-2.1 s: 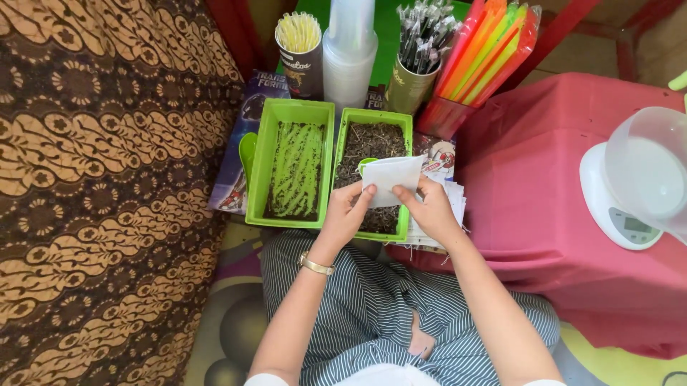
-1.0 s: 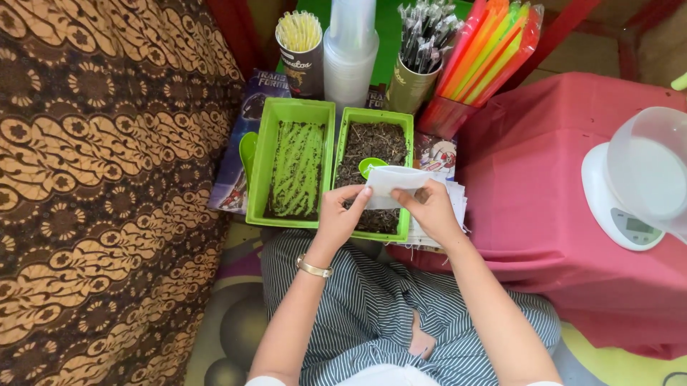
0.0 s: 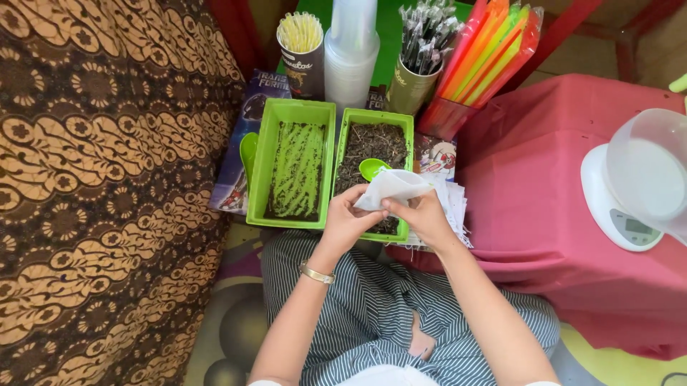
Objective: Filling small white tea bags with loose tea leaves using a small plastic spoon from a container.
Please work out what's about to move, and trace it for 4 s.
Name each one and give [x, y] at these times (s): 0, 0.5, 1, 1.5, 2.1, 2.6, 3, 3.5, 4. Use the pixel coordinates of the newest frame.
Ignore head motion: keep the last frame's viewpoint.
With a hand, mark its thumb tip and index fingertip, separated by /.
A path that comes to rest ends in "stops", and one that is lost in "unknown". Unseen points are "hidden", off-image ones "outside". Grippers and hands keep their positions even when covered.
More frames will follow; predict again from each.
small white tea bag: [392, 190] [386, 192] [377, 201] [377, 195] [359, 205] [356, 210] [366, 211] [358, 209] [361, 206]
left hand: [388, 215]/[380, 190] [378, 210]/[373, 198] [377, 220]/[370, 208] [368, 204]/[365, 191] [327, 178]/[342, 174] [328, 180]/[343, 182] [350, 182]/[350, 180] [341, 182]/[345, 182] [336, 186]/[337, 185]
right hand: [382, 205]/[386, 187] [391, 196]/[399, 171] [401, 188]/[401, 187] [405, 184]/[406, 185] [376, 220]/[373, 217] [374, 218]/[374, 221] [389, 209]/[383, 206] [382, 209]/[376, 213] [382, 203]/[388, 212]

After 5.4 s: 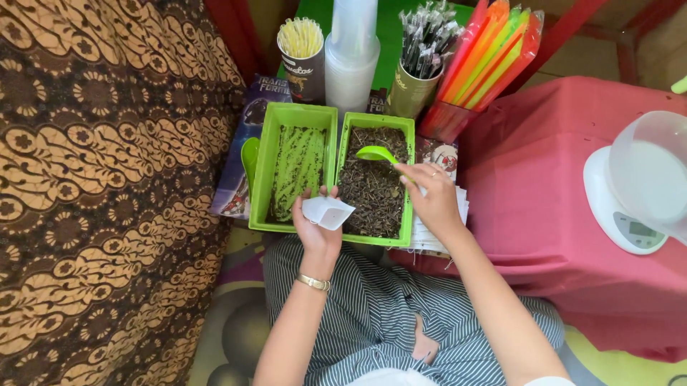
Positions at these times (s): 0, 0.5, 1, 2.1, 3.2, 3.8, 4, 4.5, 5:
small white tea bag: [326, 212] [317, 214] [315, 214] [323, 213] [350, 187] [385, 182] [381, 181] [375, 180] [360, 184]
green plastic spoon: [386, 157] [391, 182] [380, 197] [395, 193] [424, 182] [424, 180] [420, 172] [439, 166] [402, 184]
left hand: [296, 194]/[307, 192] [293, 196]/[306, 193] [291, 197]/[307, 192] [295, 194]/[308, 188] [317, 175]/[333, 176] [382, 190]/[384, 179] [375, 187]/[382, 180] [359, 187]/[369, 182] [348, 196]/[359, 186]
right hand: [405, 179]/[396, 169] [416, 197]/[399, 195] [413, 209]/[392, 209] [410, 201]/[405, 195] [459, 180]/[449, 177] [449, 174]/[440, 173] [448, 176]/[438, 175] [487, 163]/[474, 160] [427, 185]/[422, 177]

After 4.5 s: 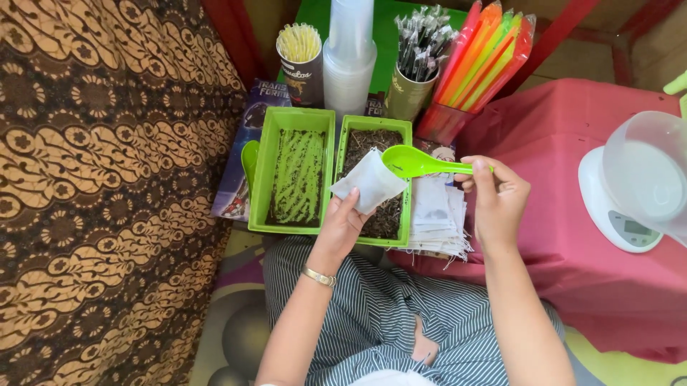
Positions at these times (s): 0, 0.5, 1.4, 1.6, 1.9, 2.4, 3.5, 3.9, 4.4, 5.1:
small white tea bag: [369, 181] [355, 185] [387, 193] [386, 197] [386, 198] [390, 194] [384, 197] [383, 193] [388, 197] [387, 190]
green plastic spoon: [429, 165] [396, 184] [386, 181] stops
left hand: [354, 188]/[364, 183] [344, 197]/[354, 187] [374, 207]/[374, 187] [378, 210]/[383, 200] [382, 212]/[380, 188] [389, 218]/[385, 210] [377, 208]/[377, 207] [383, 225]/[376, 202] [384, 220]/[379, 199] [382, 217]/[377, 203]
right hand: [478, 162]/[465, 160] [422, 186]/[416, 178] [406, 202]/[406, 205] [403, 206]/[405, 202] [404, 206]/[406, 204] [395, 214]/[396, 203] [384, 225]/[385, 205] [387, 226]/[387, 205] [390, 223]/[388, 209] [379, 217]/[382, 204]

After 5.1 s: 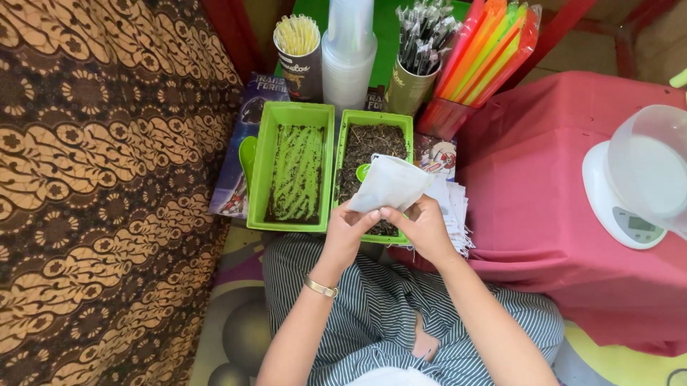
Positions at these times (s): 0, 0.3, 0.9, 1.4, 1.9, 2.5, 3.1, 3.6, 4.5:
small white tea bag: [389, 186] [385, 188] [372, 182] [375, 189] [379, 193] [389, 180] [377, 204] [355, 210] [337, 212]
green plastic spoon: [381, 176] [381, 176] [381, 176] [381, 176] [381, 176] [381, 176] [381, 176] [381, 176] [393, 161]
left hand: [384, 214]/[379, 199] [374, 210]/[372, 199] [370, 207]/[362, 196] [369, 210]/[362, 194] [366, 195]/[369, 192] [370, 199]/[366, 181] [366, 223]/[370, 209] [349, 217]/[352, 202] [339, 210]/[340, 195]
right hand: [381, 213]/[384, 200] [391, 202]/[391, 192] [391, 191]/[390, 183] [379, 198]/[382, 186] [391, 199]/[391, 193] [395, 196]/[395, 195] [403, 205]/[404, 181] [410, 181]/[405, 161] [408, 181]/[399, 176]

